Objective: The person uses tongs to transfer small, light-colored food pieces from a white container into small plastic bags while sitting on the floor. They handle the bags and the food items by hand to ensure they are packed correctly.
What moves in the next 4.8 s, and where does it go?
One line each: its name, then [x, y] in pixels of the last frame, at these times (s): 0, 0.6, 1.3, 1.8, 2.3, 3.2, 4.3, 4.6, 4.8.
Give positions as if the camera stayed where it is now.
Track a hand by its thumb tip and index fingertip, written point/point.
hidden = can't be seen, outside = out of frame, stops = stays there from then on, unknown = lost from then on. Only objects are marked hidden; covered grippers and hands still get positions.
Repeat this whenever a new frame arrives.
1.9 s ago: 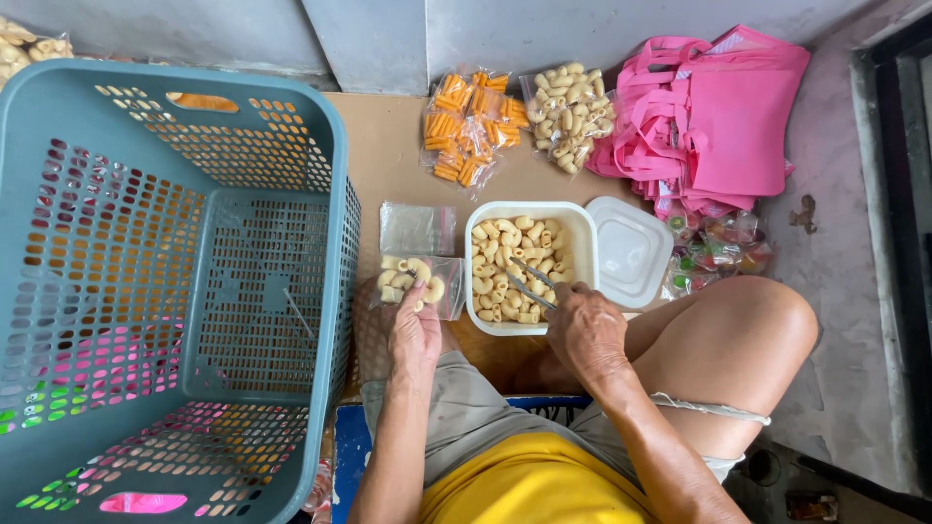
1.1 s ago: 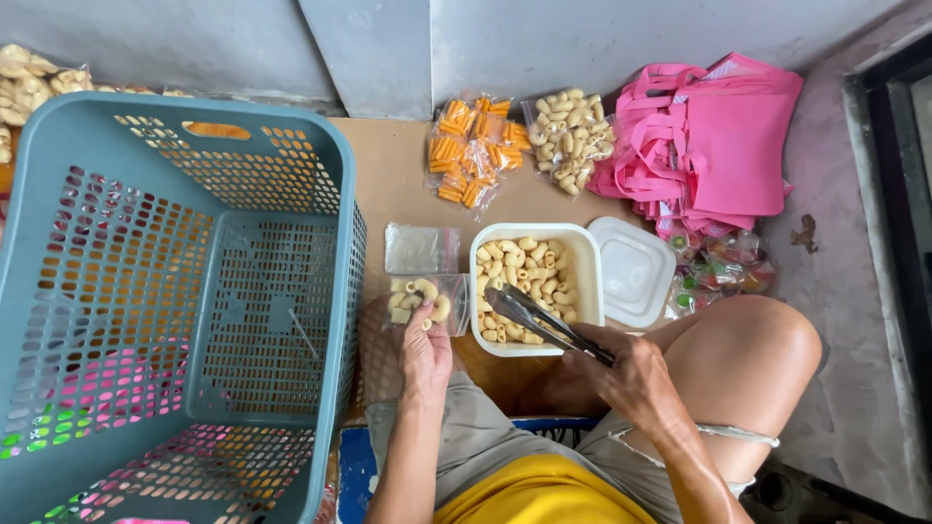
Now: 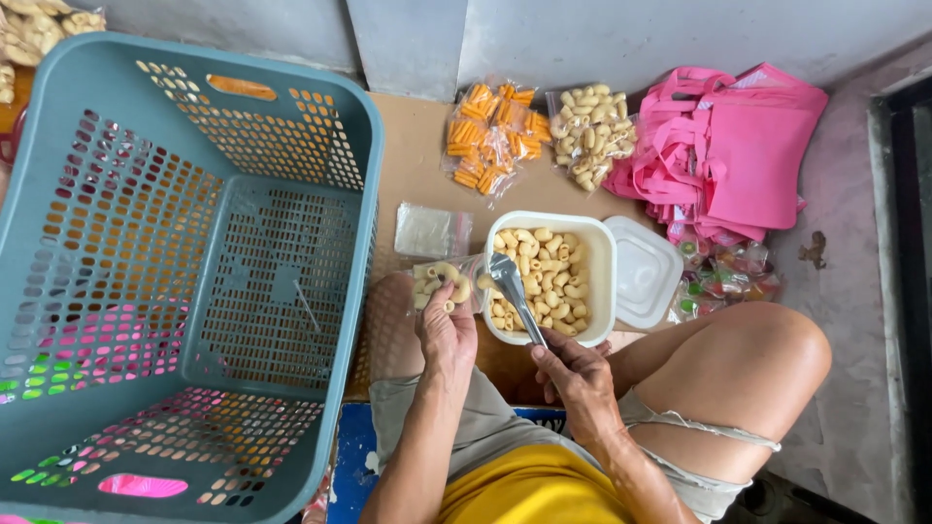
metal tongs with black grips: [523, 310] [559, 320] [553, 328] [557, 320] [586, 273] [594, 284] [554, 317] [559, 327] [563, 325]
left hand: [452, 281]/[435, 274] [455, 286]/[430, 273] [457, 289]/[439, 276] [455, 285]/[433, 274] [447, 282]/[425, 270] [457, 283]/[439, 269] [468, 283]/[455, 271] [467, 276]/[442, 262] [471, 276]/[447, 260]
right hand: [537, 350]/[534, 330] [582, 356]/[579, 319] [568, 360]/[573, 332] [576, 347]/[577, 318] [590, 297]/[600, 272] [637, 294]/[615, 291] [572, 349]/[579, 314] [588, 361]/[584, 325] [595, 356]/[588, 324]

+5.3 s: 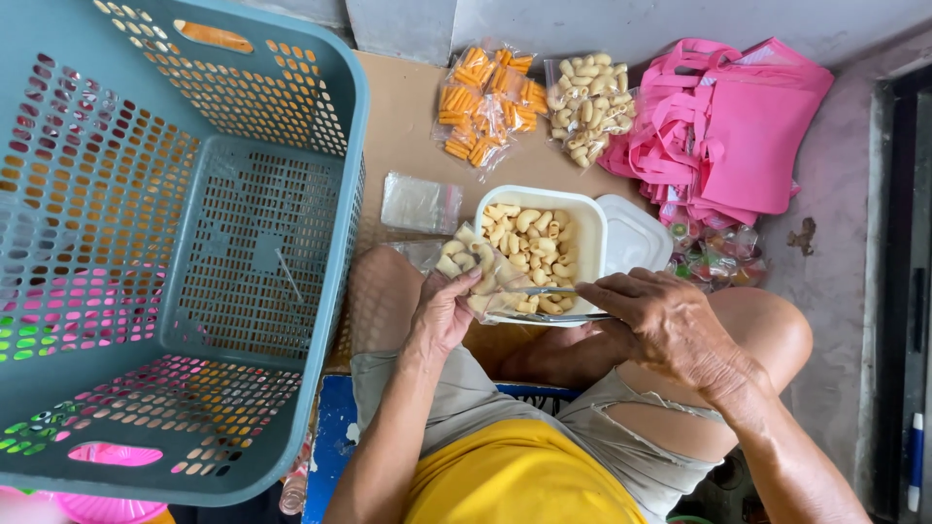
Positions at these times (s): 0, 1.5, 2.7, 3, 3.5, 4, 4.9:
metal tongs with black grips: [548, 304] [555, 272] stops
small clear zip bag: [475, 271] [481, 268] [541, 363] [531, 356] [527, 347] [536, 350] [530, 343]
left hand: [482, 272]/[475, 250] [475, 262]/[462, 240] [567, 341]/[551, 324] [532, 315]/[531, 323] [524, 307]/[527, 312] [530, 311]/[532, 318] [519, 307]/[520, 311]
right hand: [597, 317]/[578, 290] [517, 279]/[529, 262] [574, 325]/[570, 312] [561, 326]/[562, 311] [557, 314]/[559, 301] [555, 317]/[562, 306] [559, 314]/[567, 307]

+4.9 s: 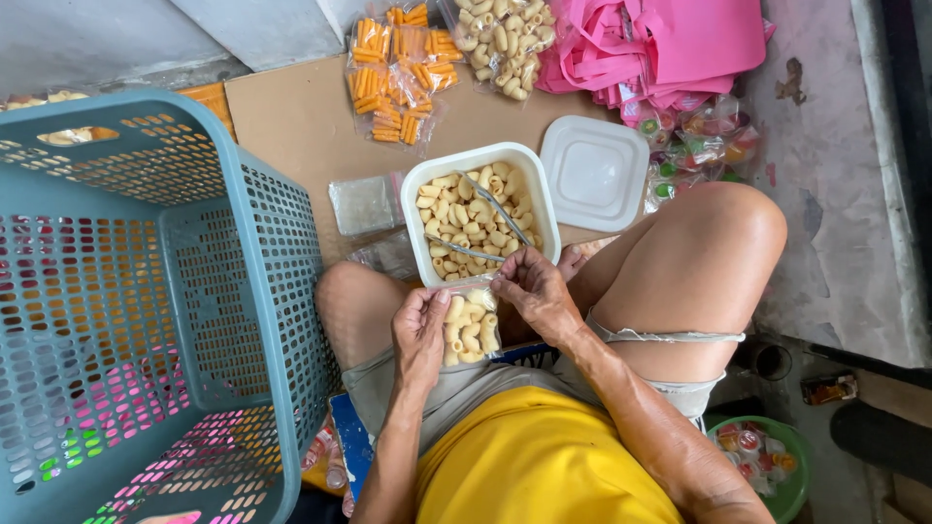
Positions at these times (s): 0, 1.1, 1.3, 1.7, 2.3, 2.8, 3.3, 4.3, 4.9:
small clear zip bag: [470, 322] [478, 329] [479, 326] [478, 319] [477, 326] [487, 324] [484, 323] [452, 315] [512, 85]
left hand: [445, 291]/[451, 293] [458, 295]/[465, 297] [460, 295]/[468, 294] [473, 304]/[455, 281] [463, 306]/[448, 289] [477, 303]/[461, 283] [471, 302]/[451, 278] [437, 291]/[427, 280] [407, 282]/[393, 274]
right hand: [493, 282]/[500, 272] [484, 293]/[492, 274] [480, 294]/[489, 276] [478, 303]/[489, 285] [492, 300]/[503, 281] [505, 282]/[517, 264] [488, 282]/[491, 293] [515, 305]/[514, 276] [621, 136]/[626, 128]

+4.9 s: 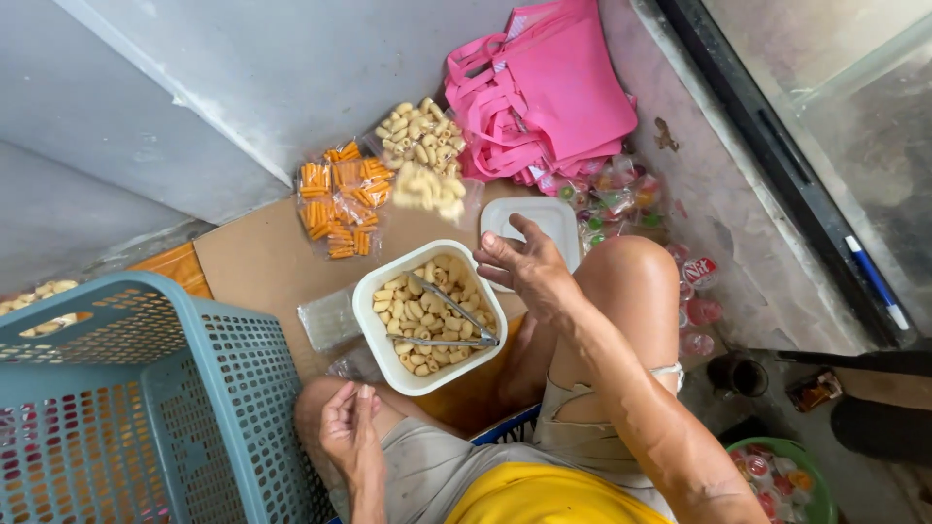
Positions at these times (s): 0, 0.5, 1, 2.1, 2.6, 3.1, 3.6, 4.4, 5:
metal tongs with black grips: [449, 323] [442, 319] [440, 309] [444, 302] [393, 332] [408, 361] [430, 369] [438, 395] [435, 401]
small clear zip bag: [331, 317] [331, 317] [331, 317] [327, 316] [284, 323] [295, 372] [314, 373] [319, 390] [337, 387]
left hand: [364, 389]/[353, 384] [351, 363]/[336, 348] [340, 326]/[331, 325] [322, 310]/[329, 327] [282, 323]/[293, 329] [328, 348]/[322, 364] [341, 389]/[337, 382] [333, 373]/[344, 354] [365, 376]/[363, 355]
right hand: [490, 234]/[513, 217] [461, 342]/[453, 319] [461, 335]/[455, 290] [459, 334]/[464, 288] [406, 357]/[405, 321] [426, 396]/[419, 357] [445, 402]/[440, 370] [455, 426]/[447, 389] [445, 428]/[439, 399]

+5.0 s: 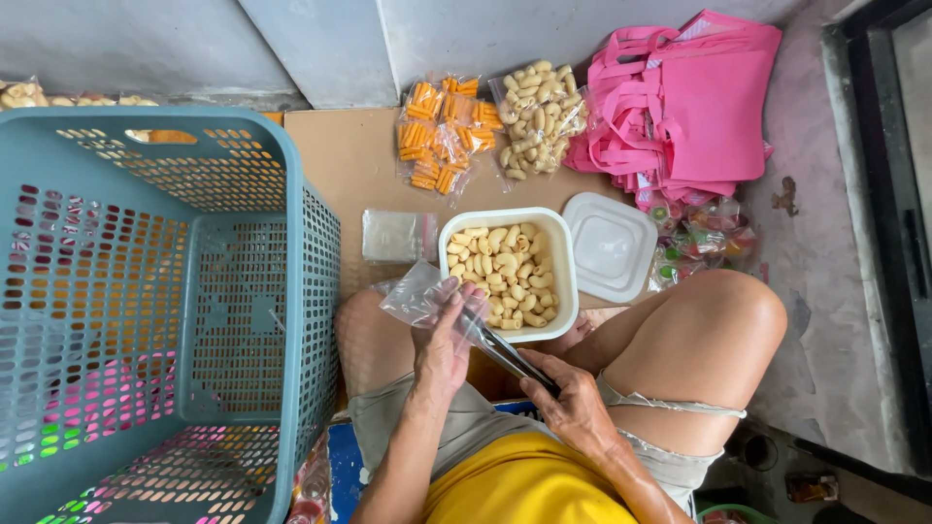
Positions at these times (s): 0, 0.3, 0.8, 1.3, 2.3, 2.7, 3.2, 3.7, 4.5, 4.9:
metal tongs with black grips: [504, 352] [484, 354] [555, 291] [527, 322] [532, 249] [555, 288] [541, 279] [482, 316] [482, 337] [537, 274]
small clear zip bag: [431, 301] [449, 320] [393, 296] [391, 289] [407, 301] [407, 297] [400, 295] [419, 295] [406, 297] [390, 304]
left hand: [460, 302]/[456, 282] [476, 318]/[477, 297] [405, 284]/[407, 274] [385, 272]/[397, 263] [411, 291]/[421, 278] [411, 290]/[419, 275] [398, 286]/[411, 273] [423, 287]/[428, 274] [393, 295]/[407, 296] [380, 300]/[384, 295]
right hand: [524, 379]/[520, 351] [501, 383]/[492, 346] [568, 320]/[573, 305] [566, 359]/[561, 338] [554, 263]/[548, 256] [584, 307]/[572, 298] [572, 293]/[558, 290] [521, 336]/[497, 313] [504, 365]/[492, 329] [549, 304]/[558, 284]

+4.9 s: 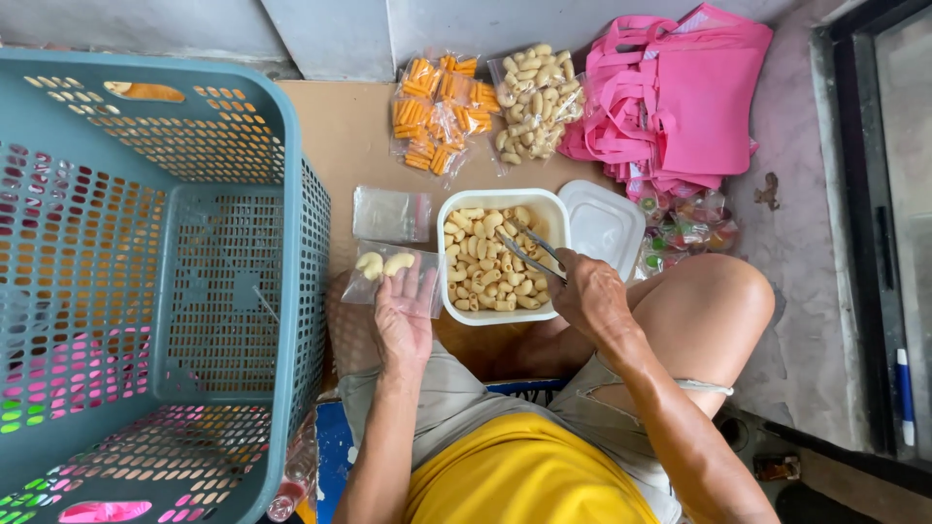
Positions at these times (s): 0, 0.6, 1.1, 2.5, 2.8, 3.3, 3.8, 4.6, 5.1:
metal tongs with black grips: [539, 253] [548, 253] [547, 251] [496, 314] [477, 311] [473, 311] [495, 300] [510, 288] [464, 300]
small clear zip bag: [393, 277] [396, 276] [394, 271] [405, 265] [421, 272] [404, 276] [390, 275] [387, 264] [404, 266]
left hand: [383, 274]/[387, 268] [388, 272]/[388, 263] [386, 265]/[386, 254] [407, 260]/[403, 248] [422, 267]/[417, 251] [389, 274]/[399, 258] [376, 275]/[387, 267] [369, 264]/[378, 250] [394, 267]/[401, 246]
right hand: [550, 283]/[558, 264] [569, 271]/[564, 254] [559, 274]/[560, 254] [528, 341]/[520, 311] [507, 339]/[498, 313] [492, 339]/[489, 306] [516, 336]/[517, 304] [532, 319]/[531, 289] [487, 332]/[483, 304]

